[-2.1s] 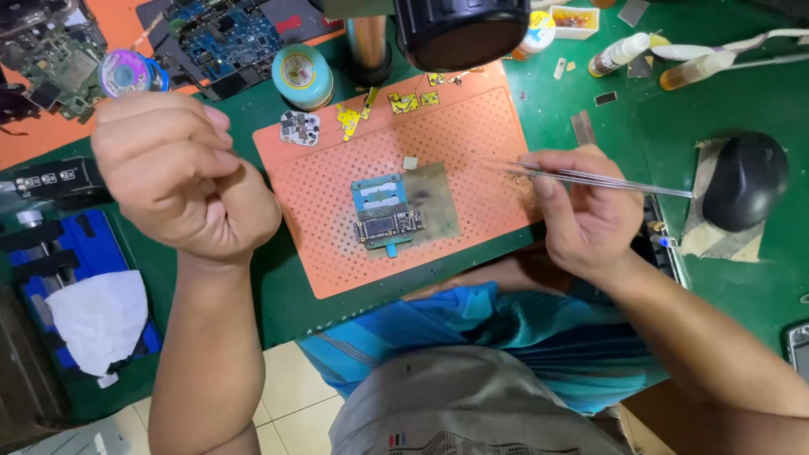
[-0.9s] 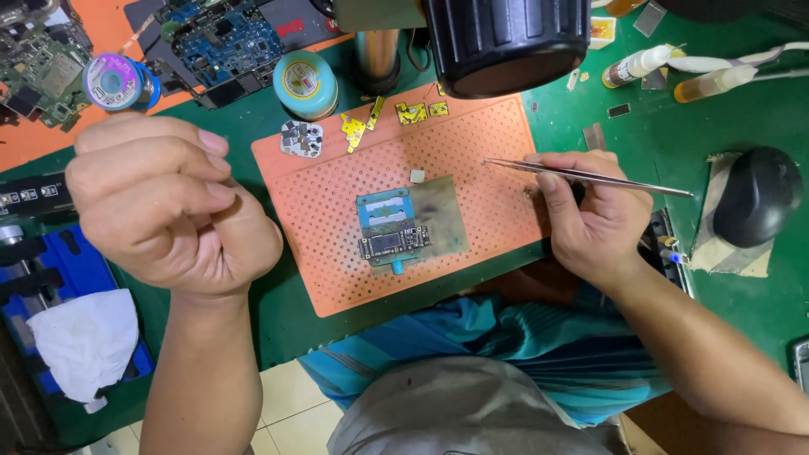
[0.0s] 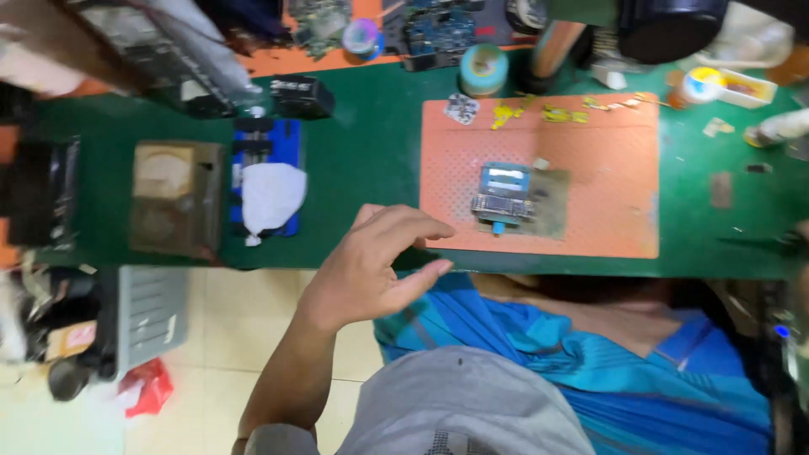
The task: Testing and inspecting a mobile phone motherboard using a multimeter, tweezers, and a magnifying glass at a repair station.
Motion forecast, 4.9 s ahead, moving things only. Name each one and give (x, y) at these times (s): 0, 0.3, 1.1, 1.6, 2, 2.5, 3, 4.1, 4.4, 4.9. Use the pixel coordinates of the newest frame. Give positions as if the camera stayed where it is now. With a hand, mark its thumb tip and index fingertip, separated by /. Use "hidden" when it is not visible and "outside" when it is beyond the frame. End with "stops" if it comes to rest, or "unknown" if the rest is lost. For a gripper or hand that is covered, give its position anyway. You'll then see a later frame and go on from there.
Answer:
small black cooling fan: (301, 97) (301, 97) (347, 124) (475, 163) (521, 165) (513, 192) (515, 188) (518, 200) stops
left hand: (444, 261)/(447, 230) (204, 178)/(180, 163) (364, 140)/(343, 105) (473, 165)/(471, 153) (524, 192)/(556, 117) (513, 223)/(552, 115) (515, 227)/(550, 118) (521, 226)/(561, 143) stops

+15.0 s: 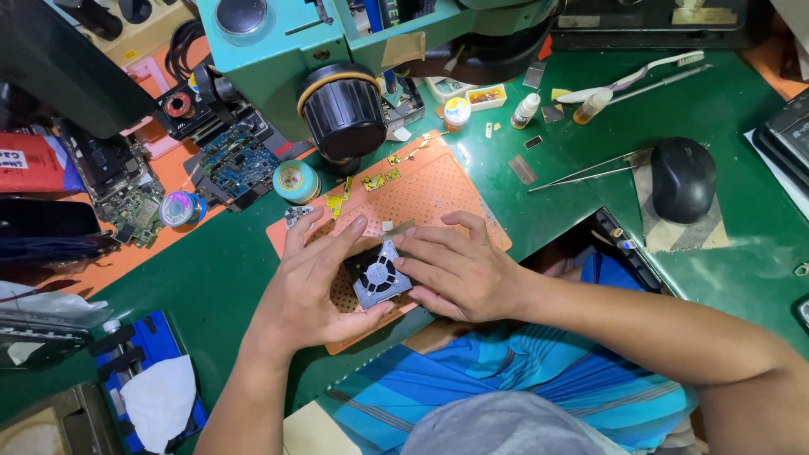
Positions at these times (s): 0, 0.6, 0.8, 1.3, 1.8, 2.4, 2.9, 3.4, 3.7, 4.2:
small black cooling fan: (377, 273) (378, 274) (379, 271) (376, 271) (373, 274) (373, 277) (373, 277) (222, 214) (211, 241) (339, 253)
left hand: (392, 301)/(363, 223) (392, 304)/(363, 219) (384, 306)/(364, 222) (376, 307)/(363, 224) (373, 311)/(363, 225) (373, 313)/(365, 228) (371, 313)/(370, 234) (192, 249)/(187, 169) (172, 261)/(196, 201) (329, 270)/(338, 220)
right hand: (408, 290)/(398, 263) (409, 290)/(400, 265) (410, 289)/(400, 262) (408, 287)/(399, 261) (406, 290)/(394, 264) (406, 292)/(393, 267) (407, 294)/(396, 268) (416, 311)/(401, 262) (418, 320)/(398, 272) (418, 320)/(399, 268)

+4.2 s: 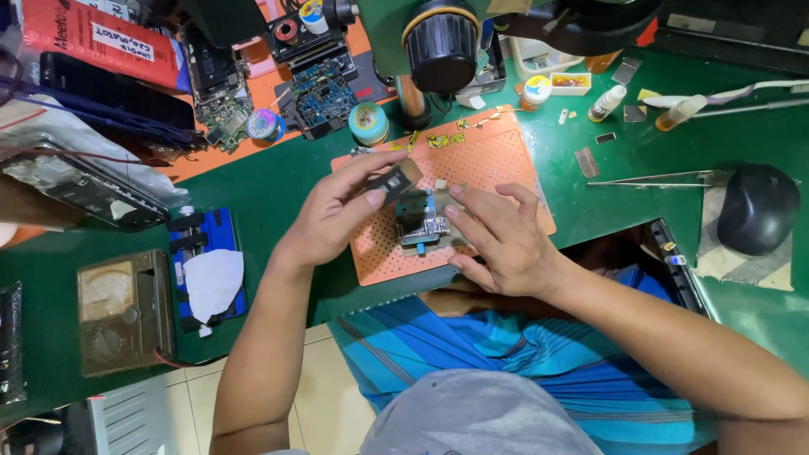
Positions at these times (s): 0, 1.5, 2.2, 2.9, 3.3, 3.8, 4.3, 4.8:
small black cooling fan: (393, 183) (270, 179) stops
blue holder with phone motherboard: (418, 221) (429, 215) (439, 208) (433, 208) (435, 208) stops
left hand: (382, 194)/(401, 154) (425, 255)/(427, 157) (411, 237)/(410, 148) (404, 223)/(398, 213) (403, 221)/(400, 212) (405, 231)/(401, 218) (408, 222)/(402, 215) (406, 213)/(400, 211)
right hand: (447, 261)/(444, 208) (529, 168)/(534, 143) (477, 230)/(479, 221) (465, 235)/(478, 243) (473, 231)/(480, 245) (468, 228)/(490, 232) (465, 218)/(470, 217) (468, 227)/(476, 217)

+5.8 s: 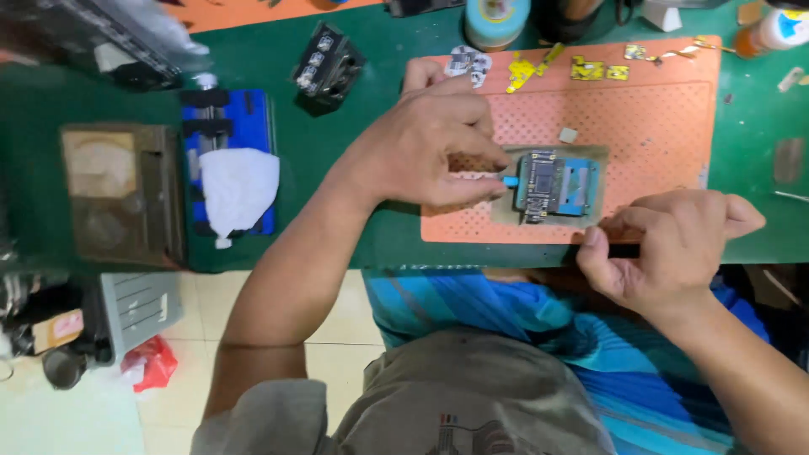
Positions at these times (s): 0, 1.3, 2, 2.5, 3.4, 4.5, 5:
red multimeter probe: hidden (412, 449) (531, 426) (518, 428) (408, 273) (460, 192) (463, 194)
black multimeter probe: hidden hidden (535, 434) (529, 432) (728, 408) (654, 282) (642, 283)
left hand: (509, 189)/(503, 165) outside (461, 379)/(474, 324) (538, 447)/(566, 440) (439, 276)/(428, 259) (514, 187)/(501, 174) (516, 194)/(502, 177)
right hand: (591, 222)/(621, 235) outside (545, 449)/(533, 450) (530, 444)/(515, 428) outside (602, 250)/(616, 228) (594, 259)/(592, 223)

